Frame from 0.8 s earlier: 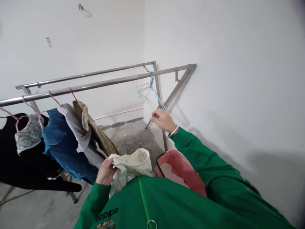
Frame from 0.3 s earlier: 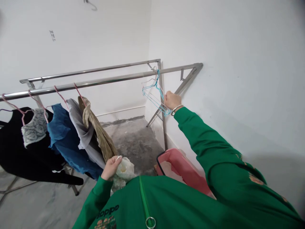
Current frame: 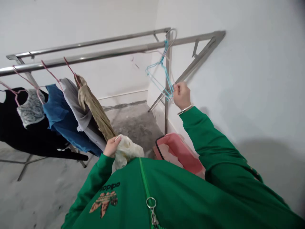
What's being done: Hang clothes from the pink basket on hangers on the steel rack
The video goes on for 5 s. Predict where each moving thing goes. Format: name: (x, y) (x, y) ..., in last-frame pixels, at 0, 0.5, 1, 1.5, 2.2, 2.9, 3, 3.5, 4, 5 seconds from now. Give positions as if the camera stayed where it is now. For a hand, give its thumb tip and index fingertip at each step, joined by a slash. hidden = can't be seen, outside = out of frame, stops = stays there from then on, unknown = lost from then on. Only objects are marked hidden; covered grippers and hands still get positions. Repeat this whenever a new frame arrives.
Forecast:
white lace top: (127, 153) (130, 149) (122, 150) (132, 148) (143, 154) (137, 151) (140, 152) (134, 153) (131, 147) (137, 149)
white wire hanger: (157, 67) (157, 121) (147, 147) (142, 145) (142, 149) (139, 145) (142, 146) (128, 146) (124, 140) (134, 131)
left hand: (123, 136)/(123, 137) (125, 132)/(124, 133) (119, 132)/(120, 134) (128, 138)/(129, 139) (135, 144)/(138, 144) (127, 143)/(130, 144) (130, 145)/(134, 146) (118, 146)/(122, 145) (112, 144)/(116, 138) (107, 141)/(109, 140)
right hand: (175, 86)/(175, 89) (164, 130)/(160, 127) (175, 162)/(166, 161) (161, 159)/(156, 160) (160, 154)/(155, 156) (141, 138)/(143, 133) (135, 140)/(138, 131) (152, 143)/(148, 142) (154, 145)/(154, 135) (154, 130)/(151, 129)

